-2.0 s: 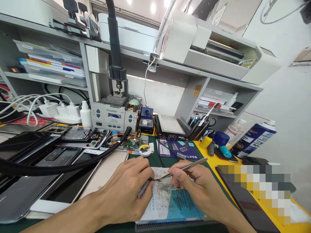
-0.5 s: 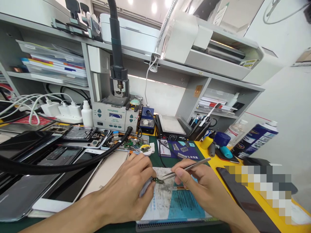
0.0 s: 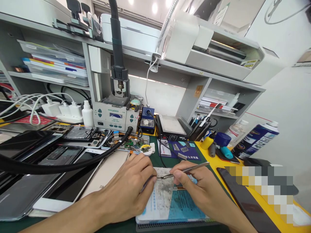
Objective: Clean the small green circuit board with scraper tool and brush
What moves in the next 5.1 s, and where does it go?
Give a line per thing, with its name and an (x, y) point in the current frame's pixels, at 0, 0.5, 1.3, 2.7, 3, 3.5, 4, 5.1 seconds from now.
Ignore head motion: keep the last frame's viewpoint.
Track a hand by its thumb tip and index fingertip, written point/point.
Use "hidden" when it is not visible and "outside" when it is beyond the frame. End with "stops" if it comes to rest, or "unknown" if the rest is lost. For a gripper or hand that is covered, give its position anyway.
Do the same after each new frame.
metal tweezers: (186, 170) (190, 164) (187, 162) (191, 166) (191, 176) (190, 183) (191, 185) (192, 186)
left hand: (153, 177)/(156, 182) (155, 183)/(162, 173) (158, 182)/(167, 176) (157, 179)/(155, 181) (157, 179)/(152, 184) (157, 179)/(150, 187) (158, 181)/(151, 187) (158, 180)/(154, 186)
right hand: (175, 171)/(176, 185) (181, 163)/(176, 174) (183, 156)/(175, 168) (184, 165)/(177, 168) (179, 173)/(174, 175) (175, 178)/(171, 179) (175, 180)/(171, 180) (176, 179)/(171, 183)

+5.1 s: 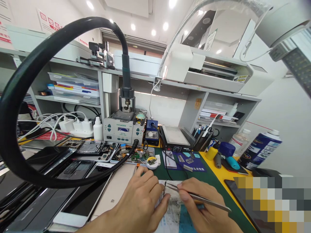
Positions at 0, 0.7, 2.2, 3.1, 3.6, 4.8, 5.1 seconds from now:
small green circuit board: (164, 190) (167, 185) (169, 180) (166, 176) (165, 174) (161, 170) (162, 170)
metal tweezers: (198, 197) (205, 198) (201, 201) (202, 198) (192, 197) (179, 190) (179, 188)
left hand: (166, 192)/(163, 199) (166, 191)/(169, 193) (166, 183)/(167, 179) (166, 179)/(168, 175) (166, 178)/(166, 174) (163, 172)/(165, 169) (160, 174)/(165, 168)
right hand: (183, 191)/(179, 195) (189, 191)/(186, 190) (194, 196)/(188, 195) (189, 189)/(186, 187) (184, 201)/(181, 189) (177, 198)/(168, 182) (177, 190)/(170, 179)

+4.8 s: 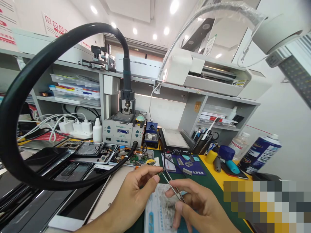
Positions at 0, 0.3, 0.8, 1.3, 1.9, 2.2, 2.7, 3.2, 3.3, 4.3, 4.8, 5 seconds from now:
metal tweezers: (178, 194) (178, 192) (177, 188) (175, 185) (175, 184) (174, 183) (175, 185) (176, 186) (176, 186) (179, 189) stops
left hand: (161, 176)/(163, 172) (159, 177)/(163, 171) (157, 179)/(163, 172) (158, 182)/(165, 175) (160, 182)/(165, 177) (161, 182)/(164, 179) (160, 184)/(165, 178) (162, 184)/(164, 180) (162, 184)/(163, 180) (160, 178)/(164, 172) (162, 181)/(163, 175) (163, 181)/(167, 176)
right hand: (176, 203)/(167, 185) (175, 194)/(168, 183) (178, 193)/(169, 178) (179, 190)/(170, 178) (179, 189)/(168, 177) (178, 189)/(168, 177) (179, 190)/(168, 177) (179, 190)/(168, 177) (179, 190)/(168, 177) (178, 193)/(167, 176) stops

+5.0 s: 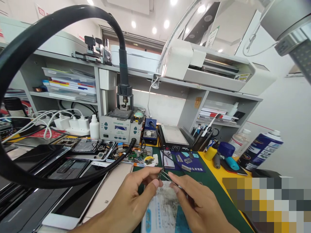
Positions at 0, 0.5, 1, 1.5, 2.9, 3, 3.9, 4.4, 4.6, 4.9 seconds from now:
metal tweezers: (177, 186) (172, 181) (171, 181) (172, 182) (176, 184) stops
left hand: (161, 179)/(165, 173) (159, 178)/(165, 174) (159, 177)/(167, 173) (159, 177)/(163, 170) (155, 180)/(162, 174) (155, 180)/(162, 174) (155, 182)/(162, 176) (155, 183)/(162, 177) (156, 184)/(162, 177) (157, 183)/(163, 177)

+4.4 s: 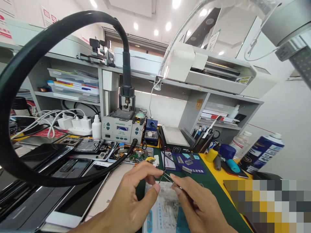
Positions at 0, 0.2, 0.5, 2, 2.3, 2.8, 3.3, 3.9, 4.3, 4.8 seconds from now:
small green circuit board: (161, 178) (161, 179) (161, 178) (164, 177) (165, 176) (165, 179) (165, 176) (157, 161) (159, 160) (164, 168)
metal tweezers: (178, 186) (178, 186) (177, 185) (179, 186) (177, 185) (176, 188) (174, 186) (158, 187) (148, 191) (151, 198)
small brush with yellow handle: hidden hidden hidden hidden hidden hidden hidden (195, 206) (192, 211) (223, 189)
left hand: (157, 184)/(163, 177) (158, 185)/(164, 177) (159, 183)/(164, 178) (165, 184)/(166, 177) (164, 184)/(166, 167) (168, 192)/(170, 185) (178, 187)/(174, 203) (163, 165)/(162, 176) (163, 166)/(159, 177) (172, 175)/(162, 184)
right hand: (179, 191)/(169, 176) (179, 192)/(169, 176) (179, 191)/(169, 175) (177, 192)/(169, 178) (175, 189)/(171, 181) (171, 191)/(167, 184) (167, 192)/(176, 190) (192, 176)/(194, 184) (190, 215)/(190, 211) (205, 175)/(195, 176)

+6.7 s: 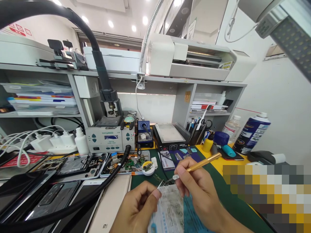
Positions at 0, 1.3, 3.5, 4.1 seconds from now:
right hand: (179, 166)/(179, 181) (180, 168)/(181, 182) (177, 162)/(179, 176) (178, 161)/(180, 172)

